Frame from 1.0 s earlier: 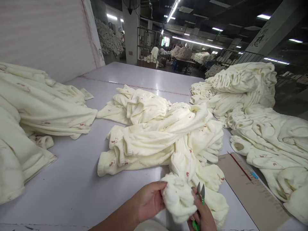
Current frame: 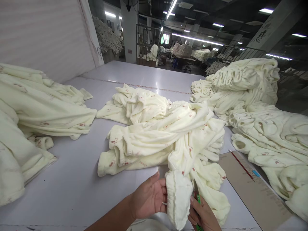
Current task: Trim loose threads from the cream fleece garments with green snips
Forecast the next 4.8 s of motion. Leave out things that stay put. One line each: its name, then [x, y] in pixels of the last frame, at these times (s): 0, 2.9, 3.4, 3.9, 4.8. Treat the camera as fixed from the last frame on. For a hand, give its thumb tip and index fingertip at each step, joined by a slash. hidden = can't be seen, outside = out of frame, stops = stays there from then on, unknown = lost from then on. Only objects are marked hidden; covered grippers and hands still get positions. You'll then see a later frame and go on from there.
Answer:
green thread snips: [198, 204] [198, 201] [191, 206] [186, 211] [189, 184]
left hand: [160, 171]/[178, 190] [169, 180]/[169, 197] [170, 183]/[165, 204] [158, 184]/[160, 187] [172, 196]/[177, 185]

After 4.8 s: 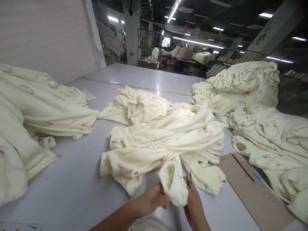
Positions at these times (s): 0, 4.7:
green thread snips: [189, 184] [193, 197]
bundle of cream fleece garments: [168, 142] [161, 142]
left hand: [172, 195]/[177, 185] [166, 196]/[169, 193]
right hand: [182, 180]/[179, 177] [186, 196]/[188, 198]

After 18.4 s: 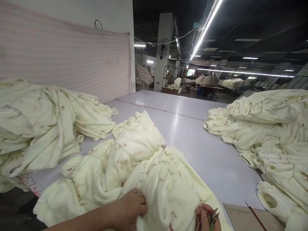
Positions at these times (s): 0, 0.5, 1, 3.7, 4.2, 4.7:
green thread snips: hidden hidden hidden hidden [171, 192] [181, 192]
bundle of cream fleece garments: [147, 180] [148, 178] [141, 188] [141, 181] [137, 179] [138, 174]
left hand: [134, 228]/[140, 220] outside/[166, 209] [129, 168]/[127, 166] [152, 197]/[140, 199] [137, 143]/[132, 147] [114, 136]/[112, 137]

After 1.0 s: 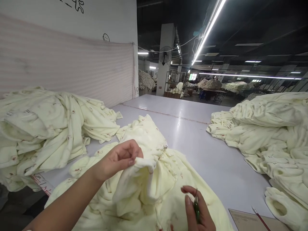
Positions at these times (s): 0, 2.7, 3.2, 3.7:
green thread snips: hidden hidden [174, 191] [184, 192]
bundle of cream fleece garments: [147, 180] [146, 178] [141, 178] [142, 174]
left hand: [136, 162]/[135, 161] [156, 193]/[145, 195] [142, 142]/[138, 147] [120, 138]/[118, 139]

